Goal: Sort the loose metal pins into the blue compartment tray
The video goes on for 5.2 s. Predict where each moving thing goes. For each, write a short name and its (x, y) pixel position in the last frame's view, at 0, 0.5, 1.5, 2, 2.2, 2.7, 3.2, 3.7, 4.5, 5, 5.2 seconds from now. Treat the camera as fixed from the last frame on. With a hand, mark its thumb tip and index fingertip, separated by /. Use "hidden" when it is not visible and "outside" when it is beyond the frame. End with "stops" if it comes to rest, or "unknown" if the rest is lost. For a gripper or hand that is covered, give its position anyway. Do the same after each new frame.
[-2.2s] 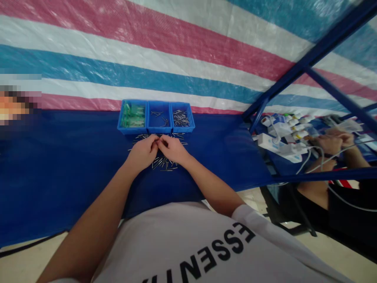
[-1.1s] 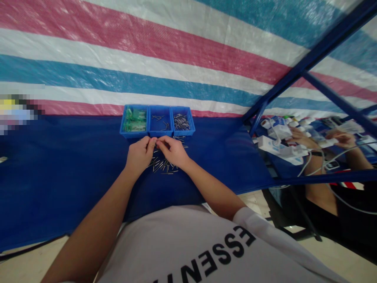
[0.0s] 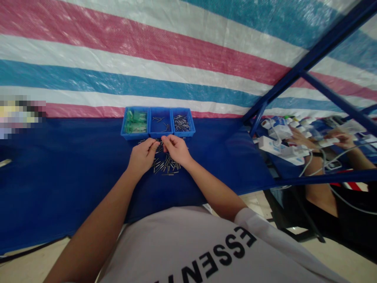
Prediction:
right hand: (162, 137)/(165, 147) (163, 135)/(165, 148) (164, 134)/(165, 148) (164, 134)/(166, 147) (162, 137)/(163, 146) (159, 142)/(158, 142) (160, 140)/(161, 140) (156, 142)/(158, 144) (161, 135)/(164, 146) stops

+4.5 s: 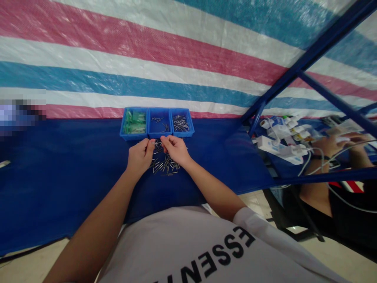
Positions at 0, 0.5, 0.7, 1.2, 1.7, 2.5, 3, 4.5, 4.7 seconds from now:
left hand: (153, 141)/(153, 149) (154, 141)/(154, 146) (154, 141)/(154, 144) stops

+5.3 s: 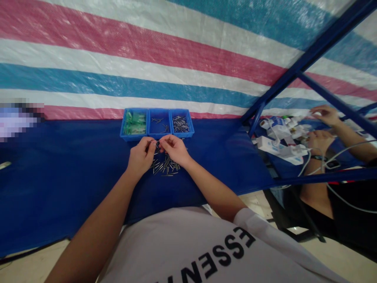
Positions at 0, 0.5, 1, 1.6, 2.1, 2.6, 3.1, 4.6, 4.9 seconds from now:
thin metal pin: (158, 141) (158, 141) (158, 140) (162, 137) (172, 133) hidden hidden hidden hidden
right hand: (159, 140)/(160, 142) (158, 141)/(160, 141) (160, 138)/(160, 139) (163, 135)/(163, 137) (178, 129)/(178, 129) (169, 134)/(168, 134) (168, 146)/(165, 145) (159, 142)/(162, 139) (161, 139)/(164, 138)

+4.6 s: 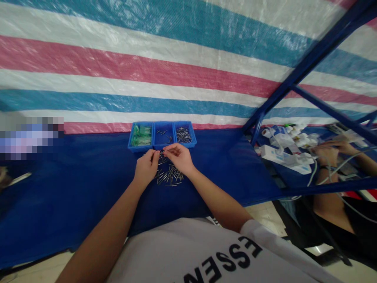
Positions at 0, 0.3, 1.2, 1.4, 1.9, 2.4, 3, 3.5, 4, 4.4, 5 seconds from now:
thin metal pin: (162, 151) (162, 150) (162, 151) (161, 151) (163, 151) (162, 150) (163, 151) (183, 138) hidden hidden hidden
left hand: (158, 152)/(159, 156) (160, 153)/(159, 151) (157, 153)/(159, 152) (156, 153)/(158, 156) (159, 152)/(160, 152) (158, 151)/(160, 154) (158, 152)/(160, 158) (159, 155)/(162, 158) (153, 155)/(150, 167) (138, 154)/(135, 167) (149, 157)/(146, 169)
right hand: (164, 152)/(167, 150) (166, 149)/(168, 148) (164, 151)/(165, 150) (163, 152)/(163, 150) (165, 150)/(165, 150) (164, 151)/(165, 150) (165, 151)/(165, 150) (183, 140)/(184, 138) (170, 154)/(167, 154) (170, 155)/(166, 154) (172, 157)/(166, 158)

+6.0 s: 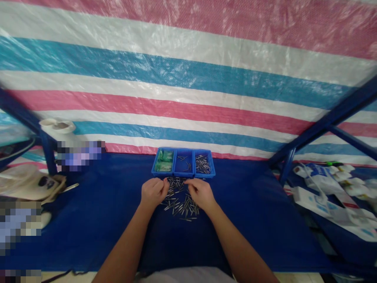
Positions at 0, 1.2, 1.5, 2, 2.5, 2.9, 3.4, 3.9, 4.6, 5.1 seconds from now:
left hand: (166, 181)/(161, 193) (176, 182)/(177, 181) (179, 184)/(181, 184) (181, 183)/(182, 186) (183, 187)/(183, 190) (182, 184)/(182, 187) (171, 177)/(172, 178) (171, 176)/(172, 178) (172, 176)/(173, 178) (175, 179)/(175, 180)
right hand: (190, 184)/(183, 184) (188, 185)/(182, 184) (187, 185)/(182, 185) (186, 183)/(183, 182) (186, 184)/(182, 183) (186, 183)/(182, 181) (184, 186)/(179, 186) (183, 187)/(179, 186) (179, 191)/(179, 188) (181, 190)/(178, 189)

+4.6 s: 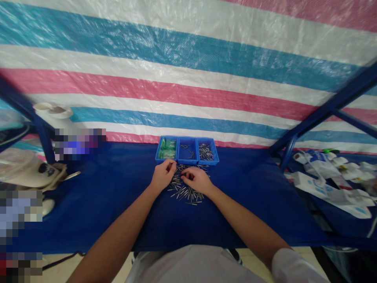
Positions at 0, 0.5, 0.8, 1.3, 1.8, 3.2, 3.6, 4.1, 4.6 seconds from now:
thin metal pin: (176, 163) (178, 164) (178, 164) (178, 164) (178, 164) (178, 164) (181, 166) (183, 167) (182, 169)
left hand: (175, 164)/(175, 166) (178, 166)/(178, 168) (178, 166)/(178, 168) (178, 166)/(178, 168) (178, 166)/(178, 168) (178, 166)/(178, 168) (180, 168)/(180, 169) (180, 169)/(181, 167) (181, 171)/(183, 170)
right hand: (182, 177)/(182, 175) (184, 177)/(181, 176) (184, 176)/(182, 176) (184, 177)/(182, 176) (186, 175)/(183, 174) (190, 174)/(184, 171) (191, 171)/(186, 167) (189, 169)/(186, 169) (186, 175)/(181, 176)

